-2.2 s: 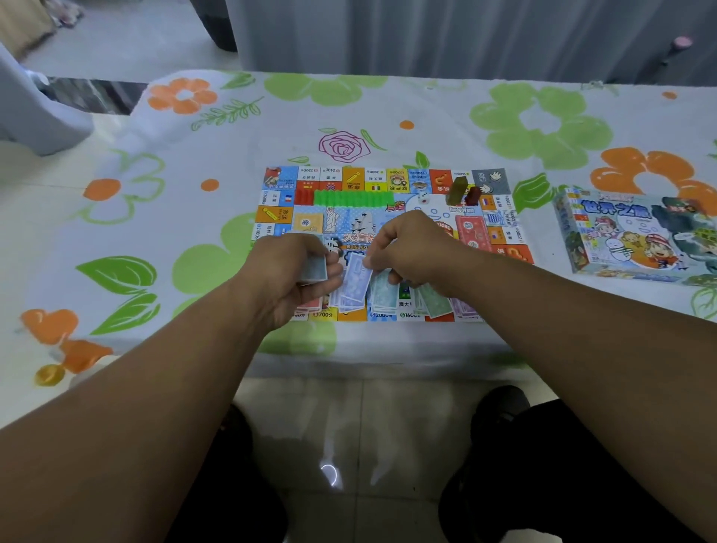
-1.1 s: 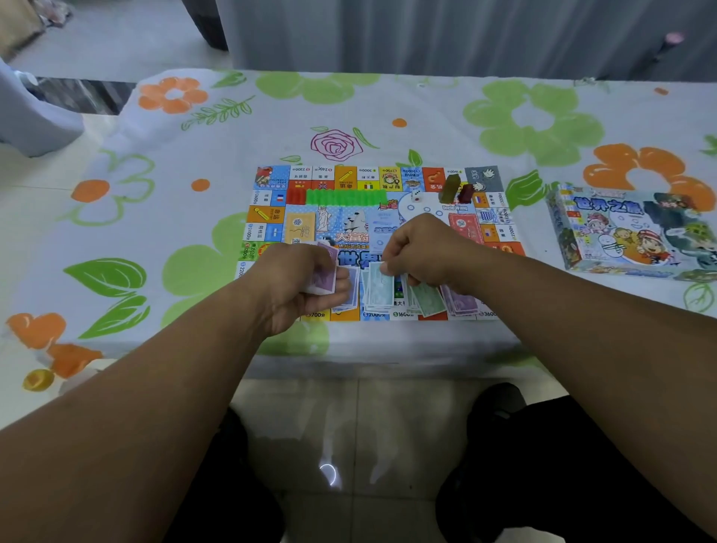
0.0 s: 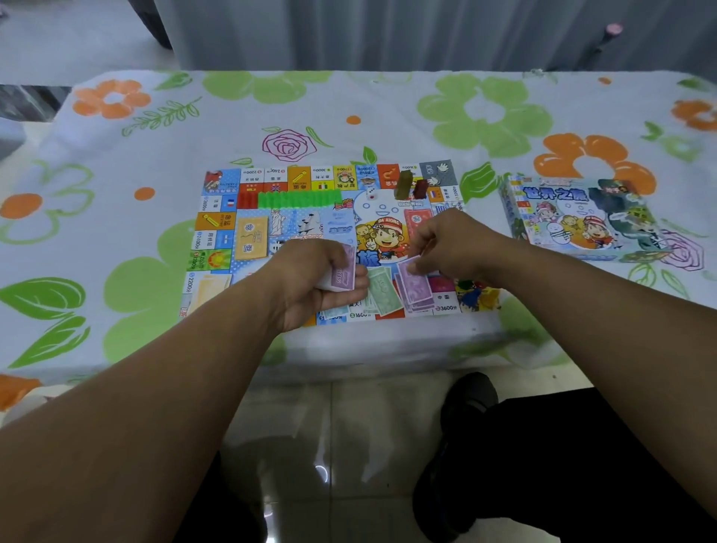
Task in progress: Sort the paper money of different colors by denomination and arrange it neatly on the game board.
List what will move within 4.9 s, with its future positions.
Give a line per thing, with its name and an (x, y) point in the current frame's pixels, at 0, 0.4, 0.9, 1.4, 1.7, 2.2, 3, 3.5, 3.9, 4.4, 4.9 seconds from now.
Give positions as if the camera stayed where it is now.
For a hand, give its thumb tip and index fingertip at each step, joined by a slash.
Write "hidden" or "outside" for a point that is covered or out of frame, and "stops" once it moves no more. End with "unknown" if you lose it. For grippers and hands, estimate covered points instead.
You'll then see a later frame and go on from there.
stack of mixed paper money: (338, 269) (361, 266) (351, 269) (353, 267) (333, 268) (331, 268) (312, 270) (323, 269) (313, 271) (323, 268) (313, 270)
purple paper bill: (343, 269) (372, 267) (416, 282) (415, 293) stops
green paper bill: hidden hidden (355, 269) (365, 268) (378, 271) (378, 291) hidden hidden hidden hidden hidden
green paper bill: hidden hidden hidden hidden (335, 268) (334, 268) (371, 278) (376, 289) hidden hidden hidden
green paper bill: hidden hidden hidden hidden hidden hidden (315, 270) (337, 271) (371, 279) (373, 291) hidden
green paper bill: hidden hidden hidden hidden hidden hidden hidden hidden (316, 271) (336, 270) (370, 282)
left hand: (341, 268)/(350, 258) (372, 276)/(374, 261) (358, 270)/(367, 263) (367, 279)/(369, 264) (349, 273)/(353, 270) (330, 274)/(340, 264) (316, 271)/(326, 264) (341, 279)/(344, 264) (323, 271)/(330, 271) (336, 280)/(338, 266) (324, 277)/(329, 268)
right hand: (410, 271)/(413, 265) (394, 251)/(405, 257) (418, 271)/(424, 263) (378, 241)/(389, 254) (385, 254)/(388, 254) (381, 262)/(384, 259) (379, 266)/(382, 261) (347, 246)/(356, 255) (380, 262)/(382, 263) (354, 245)/(366, 254) (377, 265)/(379, 265)

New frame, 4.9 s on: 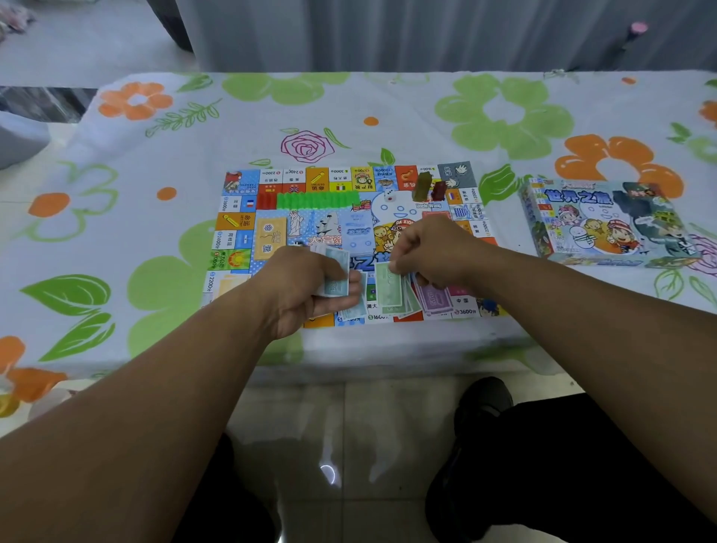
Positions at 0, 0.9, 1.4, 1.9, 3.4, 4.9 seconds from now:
stack of mixed paper money: (332, 271) (296, 279) (315, 275) (299, 277) (337, 268) (348, 265)
teal paper bill: (336, 272) (357, 286) (357, 292) hidden hidden hidden
teal paper bill: hidden (300, 279) (330, 276) (354, 286) hidden hidden
purple paper bill: hidden hidden hidden hidden (372, 263) (430, 300)
blue paper bill: hidden hidden hidden hidden (343, 269) (380, 264)
left hand: (343, 278)/(348, 270) (301, 273)/(309, 267) (329, 283)/(327, 271) (304, 284)/(310, 270) (361, 276)/(358, 261) (371, 275)/(370, 260)
right hand: (396, 267)/(398, 267) (362, 267)/(366, 268) (341, 249)/(351, 259) (356, 268)/(362, 268) (376, 246)/(381, 248) (381, 253)/(389, 248)

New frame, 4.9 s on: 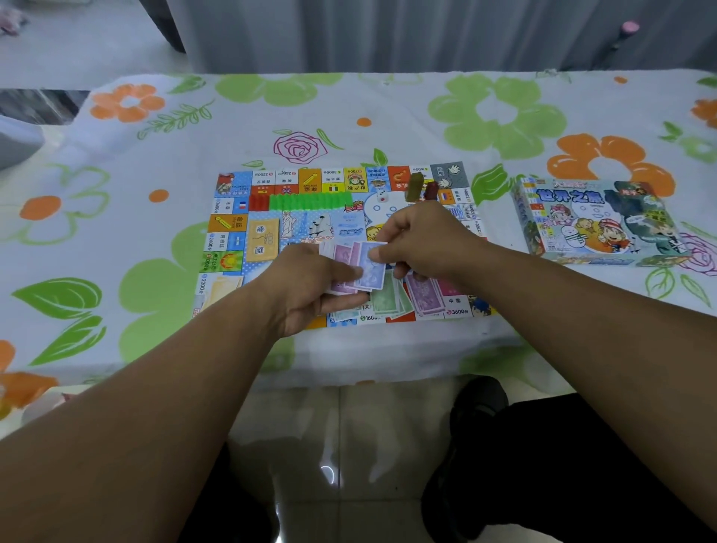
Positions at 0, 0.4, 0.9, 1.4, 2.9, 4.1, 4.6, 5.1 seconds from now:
stack of mixed paper money: (339, 266) (303, 258) (265, 261) (271, 268) (336, 271) (350, 272) stops
blue paper bill: (371, 265) (361, 273) (308, 286) (309, 294) stops
purple paper bill: (348, 266) (313, 257) (274, 260) (285, 268) (424, 291) hidden hidden hidden
purple paper bill: hidden hidden hidden hidden (341, 272) (425, 286) (426, 293) hidden
purple paper bill: hidden hidden hidden hidden hidden (354, 273) (367, 272) (412, 277)
left hand: (362, 276)/(361, 261) (311, 268)/(302, 254) (271, 272)/(271, 260) (280, 281)/(280, 257) (352, 275)/(353, 271) (359, 271)/(366, 270) (366, 283)/(370, 263) (369, 280)/(371, 266)
right hand: (372, 254)/(380, 248) (363, 256)/(368, 260) (314, 271)/(324, 271) (311, 245)/(320, 257) (427, 272)/(421, 263) (436, 270)/(433, 270) (395, 252)/(402, 258) (417, 259)/(418, 260)

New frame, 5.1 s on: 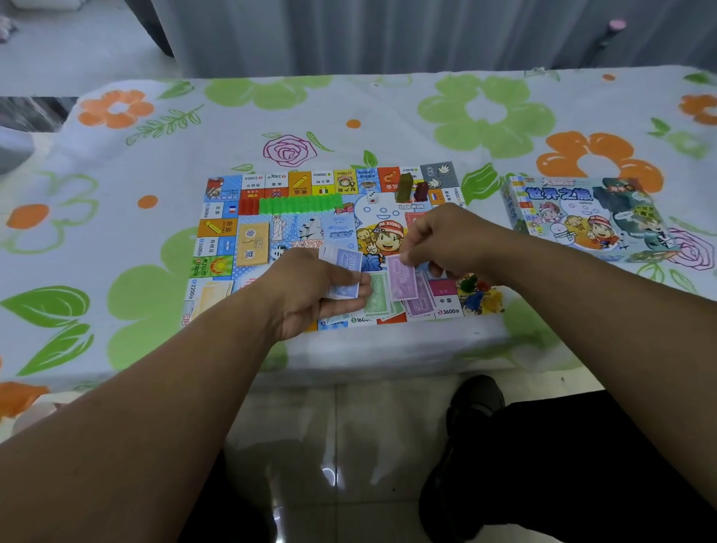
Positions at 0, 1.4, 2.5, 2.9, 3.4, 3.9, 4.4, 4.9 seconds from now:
stack of mixed paper money: (342, 272) (264, 266) (240, 280) (240, 282) (283, 272) (331, 270) (358, 271) (367, 270)
purple paper bill: (402, 278) (418, 301) (418, 301) (418, 301) (418, 301) (418, 301) hidden hidden
blue paper bill: (346, 273) (326, 273) (297, 304) hidden hidden hidden hidden hidden
blue paper bill: hidden (269, 267) (283, 275) (297, 296) hidden hidden hidden hidden
purple paper bill: hidden hidden (242, 281) (245, 282) (306, 272) (396, 277) (419, 292) (419, 292)
purple paper bill: hidden hidden hidden hidden (284, 273) (335, 270) (363, 271) (382, 272)
left hand: (359, 282)/(361, 268) (284, 273)/(287, 270) (254, 281)/(262, 270) (243, 285)/(258, 275) (300, 276)/(300, 266) (344, 266)/(347, 264) (358, 275)/(372, 266) (382, 281)/(384, 267)
right hand: (407, 259)/(408, 261) (334, 255)/(340, 258) (291, 259)/(299, 262) (304, 275)/(314, 274) (313, 256)/(317, 255) (401, 261)/(401, 261) (424, 272)/(423, 267) (388, 239)/(396, 256)

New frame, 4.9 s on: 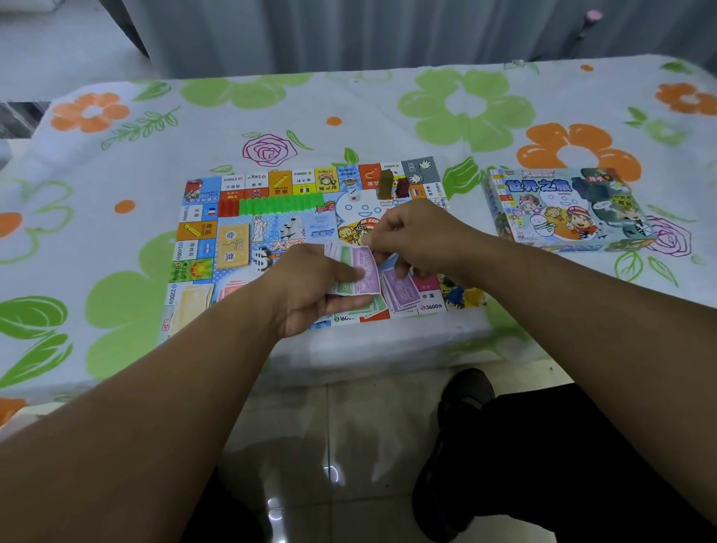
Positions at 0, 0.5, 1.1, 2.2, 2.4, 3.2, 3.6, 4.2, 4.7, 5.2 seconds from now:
stack of mixed paper money: (347, 269) (339, 268) (342, 267) (321, 270) (319, 270) (228, 271) (234, 274) (209, 280) (235, 275) (258, 270)
purple paper bill: (363, 270) (398, 277) (399, 295) stops
green paper bill: hidden (342, 268) (354, 268) (363, 296) stops
blue paper bill: hidden hidden hidden (333, 271) (337, 271) (284, 294) (281, 297) hidden hidden hidden
blue paper bill: hidden hidden hidden hidden hidden (227, 271) (236, 274) (267, 294) (278, 299) hidden
green paper bill: hidden hidden hidden hidden hidden hidden hidden (212, 279) (249, 275) (337, 275)
left hand: (363, 279)/(365, 265) (352, 268)/(356, 264) (351, 275)/(354, 260) (334, 280)/(335, 262) (337, 278)/(336, 263) (226, 269)/(247, 258) (236, 285)/(248, 264) (220, 282)/(230, 277) (248, 284)/(259, 268) (276, 273)/(283, 274)
right hand: (367, 237)/(376, 253) (409, 261)/(409, 259) (373, 250)/(380, 252) (341, 244)/(353, 256) (342, 254)/(346, 252) (295, 277)/(305, 276) (274, 259)/(290, 266) (274, 276)/(287, 280) (257, 241)/(273, 253) (339, 255)/(341, 257)

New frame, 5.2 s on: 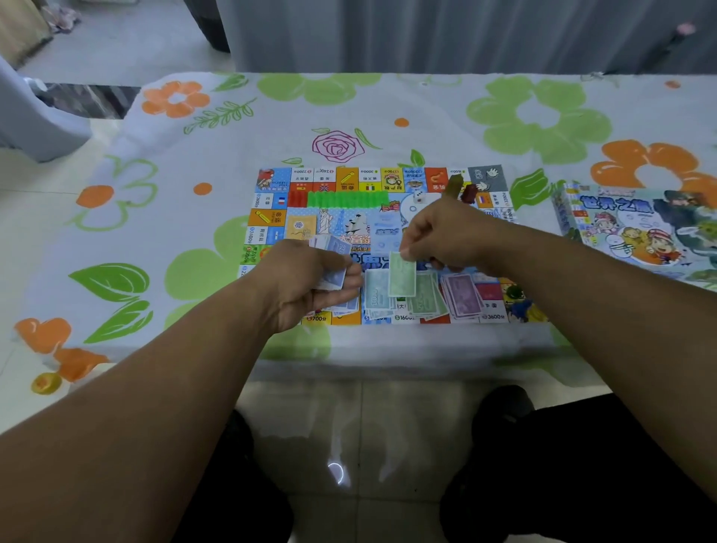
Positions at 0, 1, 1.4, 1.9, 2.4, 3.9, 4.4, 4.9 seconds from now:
stack of mixed paper money: (329, 261) (351, 259) (301, 255) (306, 260) (311, 258) (328, 266) (354, 261) (381, 263)
green paper bill: (402, 274) (416, 293) stops
blue paper bill: (335, 262) (374, 261) (352, 278) (343, 292) (343, 292) hidden hidden hidden
teal paper bill: hidden (354, 257) (303, 255) (314, 260) (370, 266) hidden hidden hidden
teal paper bill: hidden hidden hidden hidden (314, 258) (377, 288) (384, 297) hidden
purple paper bill: hidden hidden hidden hidden hidden (333, 267) (374, 265) (460, 283)
left hand: (347, 266)/(352, 267) (370, 268)/(374, 258) (311, 255)/(321, 254) (314, 265)/(323, 254) (326, 261)/(334, 259) (330, 266)/(344, 258) (376, 269)/(376, 259) (383, 265)/(393, 258)
right hand: (407, 255)/(408, 257) (383, 247)/(387, 245) (361, 261)/(365, 263) (343, 237)/(356, 249) (381, 254)/(385, 253) (384, 272)/(391, 271) (383, 250)/(386, 248) (464, 266)/(466, 267)

